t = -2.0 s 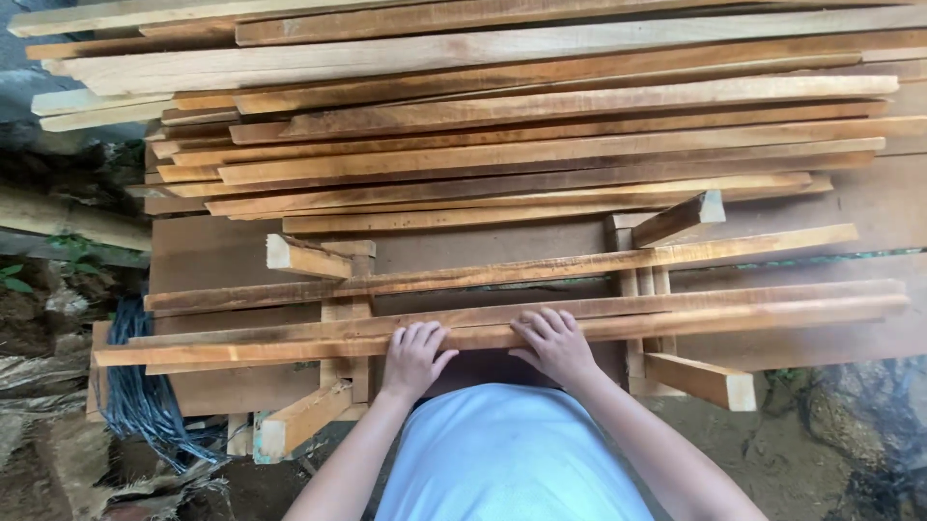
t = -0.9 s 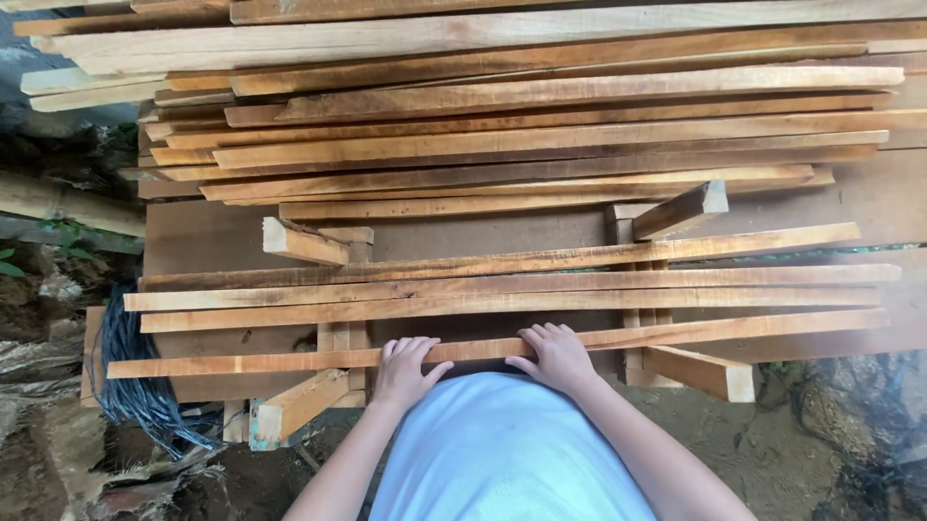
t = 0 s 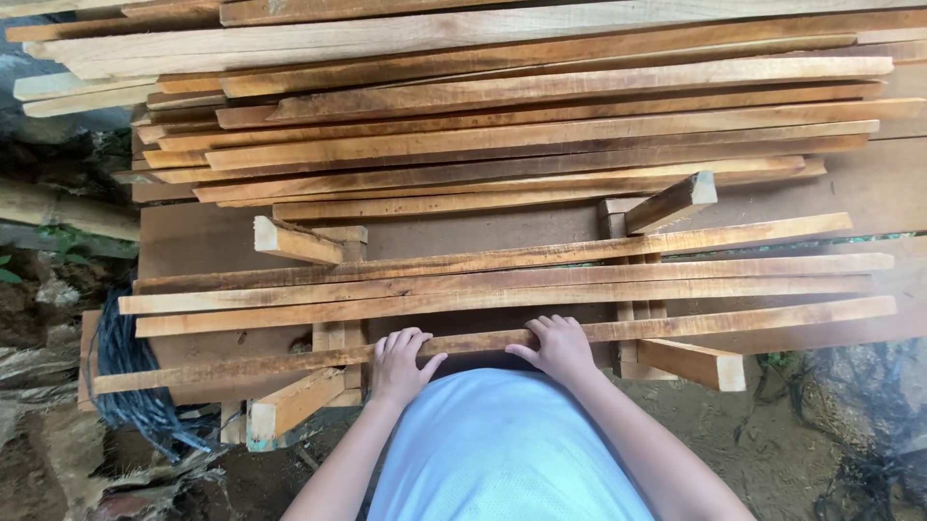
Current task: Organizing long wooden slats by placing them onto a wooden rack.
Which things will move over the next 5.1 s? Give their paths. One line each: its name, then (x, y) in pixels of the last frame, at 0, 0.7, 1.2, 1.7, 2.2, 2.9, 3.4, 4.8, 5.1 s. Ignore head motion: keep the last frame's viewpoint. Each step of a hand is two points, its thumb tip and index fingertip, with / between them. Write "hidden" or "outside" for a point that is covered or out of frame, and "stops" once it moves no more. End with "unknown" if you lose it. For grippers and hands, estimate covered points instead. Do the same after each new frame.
golden wooden slat: (505, 297) (497, 317) (499, 320) (500, 314) (496, 315) (490, 316) (497, 294) (488, 254) (488, 254)
left hand: (442, 357)/(429, 339) (436, 340)/(420, 316) (436, 362)/(431, 315) (438, 360)/(429, 309) (441, 357)/(424, 309) (436, 357)/(423, 311) (458, 355)/(441, 317) (471, 360)/(440, 296) (466, 323)/(440, 288)
right hand: (513, 347)/(530, 327) (516, 330)/(528, 303) (512, 334)/(535, 313) (512, 330)/(523, 299) (504, 324)/(513, 301) (485, 332)/(512, 311) (495, 310)/(508, 284) (498, 305)/(502, 277) (498, 302)/(506, 276)

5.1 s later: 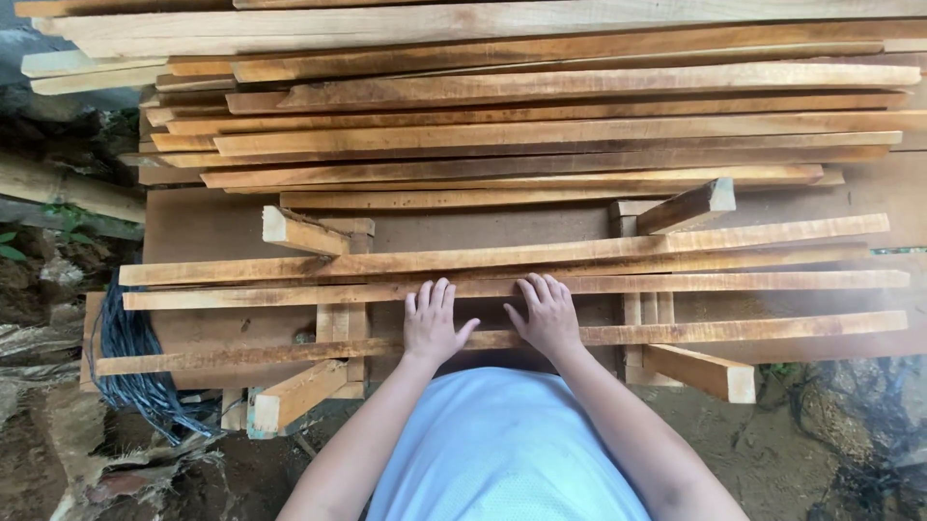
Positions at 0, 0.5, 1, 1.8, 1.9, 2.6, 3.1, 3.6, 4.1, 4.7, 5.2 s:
pale pinkish wooden slat: (511, 288) (514, 296) (515, 320) (509, 322) (505, 320) (502, 324) (498, 322) (511, 319) (511, 320) stops
left hand: (474, 324)/(451, 287) (470, 319)/(452, 293) (463, 363)/(449, 310) (459, 348)/(442, 315) (458, 350)/(441, 313) (460, 352)/(437, 322) (462, 347)/(441, 314) (464, 349)/(445, 310) (474, 352)/(448, 308) (463, 359)/(448, 316) (451, 285)/(434, 257)
right hand: (508, 305)/(519, 280) (511, 314)/(523, 289) (515, 338)/(531, 307) (528, 327)/(556, 325) (526, 326)/(552, 315) (521, 326)/(535, 310) (520, 325)/(535, 305) (521, 329)/(536, 305) (519, 329)/(533, 304) (510, 350)/(530, 312) (517, 279)/(531, 253)

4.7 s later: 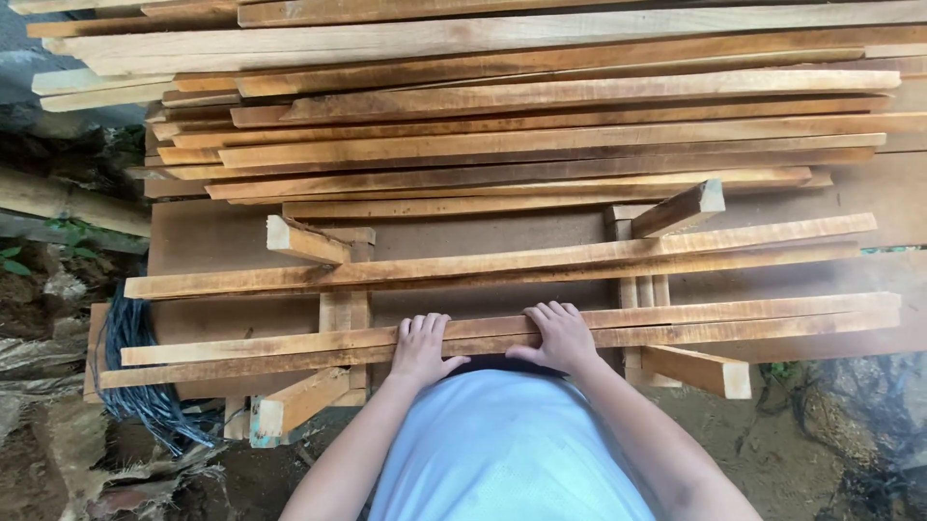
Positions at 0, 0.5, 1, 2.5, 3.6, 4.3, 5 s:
golden wooden slat: (503, 262) (496, 261) (493, 267) (499, 283) (505, 294) (496, 297) (500, 300)
left hand: (462, 362)/(446, 319) (449, 289)/(432, 261) (444, 288)/(434, 265) (466, 310)/(439, 272) (463, 365)/(455, 302) (455, 366)/(450, 304) (462, 372)/(450, 305)
right hand: (509, 351)/(527, 313) (514, 281)/(528, 255) (511, 280)/(523, 261) (509, 289)/(518, 275) (493, 303)/(527, 295) (490, 313)/(521, 299) (515, 366)/(518, 305)

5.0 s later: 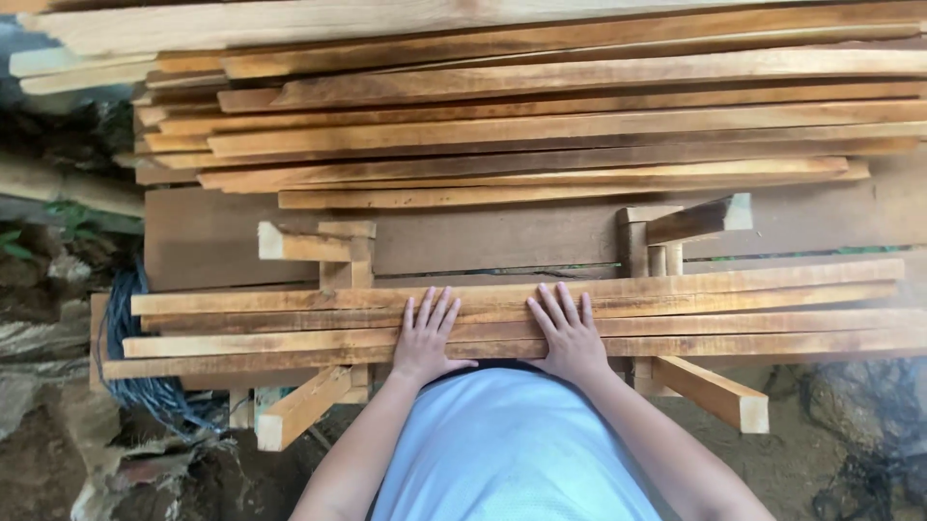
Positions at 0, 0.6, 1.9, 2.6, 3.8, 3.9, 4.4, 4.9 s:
long speckled brown wooden slat: (504, 349) (500, 325) (504, 334) stops
golden wooden slat: (511, 295) (501, 272) (512, 290) (498, 288) (521, 281) (530, 279) (538, 273) (528, 283)
pale pinkish wooden slat: (514, 331) (509, 308) (514, 316) stops
dark-stained orange wooden slat: (513, 313) (506, 292) (506, 309) (506, 309) (534, 302) (541, 299) (548, 294) (539, 305)
left hand: (473, 369)/(460, 301) (463, 343)/(453, 278) (448, 345)/(463, 297) (453, 329)/(475, 307) (477, 345)/(459, 278) (475, 345)/(457, 280) (470, 338)/(457, 274) (470, 337)/(491, 302)
right hand: (528, 363)/(531, 301) (514, 342)/(524, 275) (511, 295)/(539, 289) (504, 288)/(526, 277) (504, 303)/(535, 280) (512, 305)/(543, 283) (511, 279)/(547, 274) (498, 299)/(528, 281)

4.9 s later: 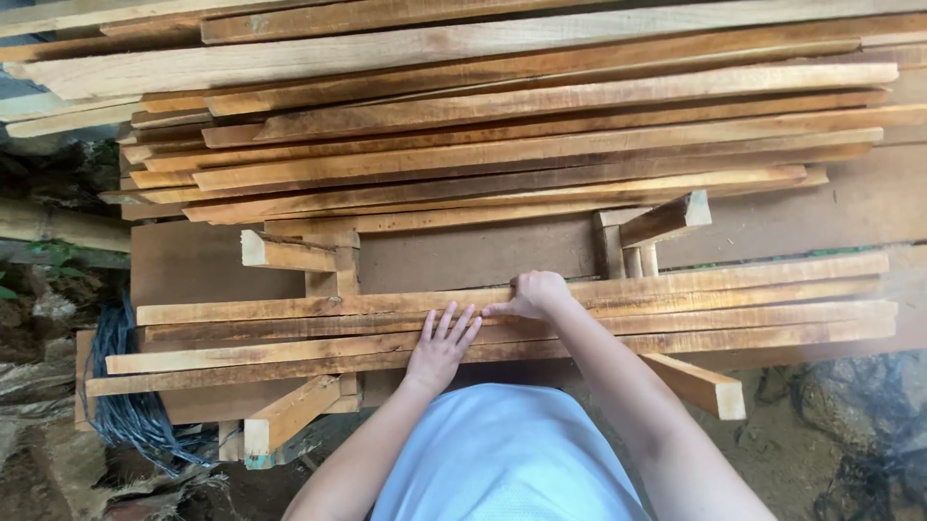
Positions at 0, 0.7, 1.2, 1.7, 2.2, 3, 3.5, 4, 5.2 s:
dark-stained orange wooden slat: (514, 316) (501, 311) (500, 303) (477, 282) (477, 282) (477, 282) (477, 283) (481, 284) (502, 283)
left hand: (459, 356)/(479, 319) (475, 371)/(478, 321) (472, 370)/(466, 319) (455, 326)/(437, 284) (432, 314)/(431, 285) (452, 331)/(429, 302) (459, 344)/(424, 293) (452, 365)/(434, 299) (438, 356)/(434, 297)
right hand: (483, 315)/(514, 297) (486, 299)/(515, 297) (499, 319)/(517, 289) (512, 315)/(515, 286) (510, 307)/(517, 285) (494, 315)/(506, 302) (489, 289)/(499, 278) (475, 307)/(505, 286) (472, 301)/(507, 285)

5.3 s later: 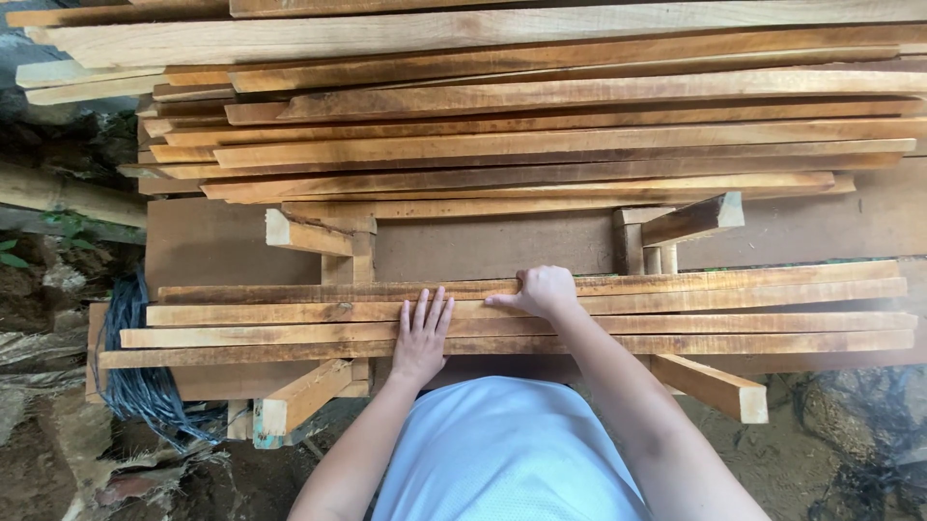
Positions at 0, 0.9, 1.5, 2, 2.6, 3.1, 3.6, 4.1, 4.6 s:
long speckled brown wooden slat: (504, 344) (504, 344) (497, 325) (501, 287) (501, 287) (503, 295) (499, 315) (491, 317) (496, 325)
golden wooden slat: (521, 307) (515, 304) (514, 293) (522, 323) (526, 337) (515, 343) stops
pale pinkish wooden slat: (514, 327) (514, 327) (507, 310) (514, 275) (514, 275) (514, 275) (514, 275) (514, 275) (510, 282)
dark-stained orange wooden slat: (526, 288) (526, 256) stops
left hand: (444, 351)/(451, 299) (457, 321)/(440, 299) (451, 341)/(444, 282) (444, 341)/(437, 318) (449, 352)/(442, 331) (462, 327)/(443, 294) (464, 343)/(435, 300) (459, 353)/(438, 306) (463, 361)/(445, 303)
right hand: (488, 303)/(522, 288) (505, 321)/(512, 297) (505, 336)/(507, 280) (512, 342)/(523, 317) (522, 350)/(532, 325) (525, 323)/(545, 289) (522, 331)/(539, 305) (522, 352)/(535, 305) (516, 314)/(533, 275)

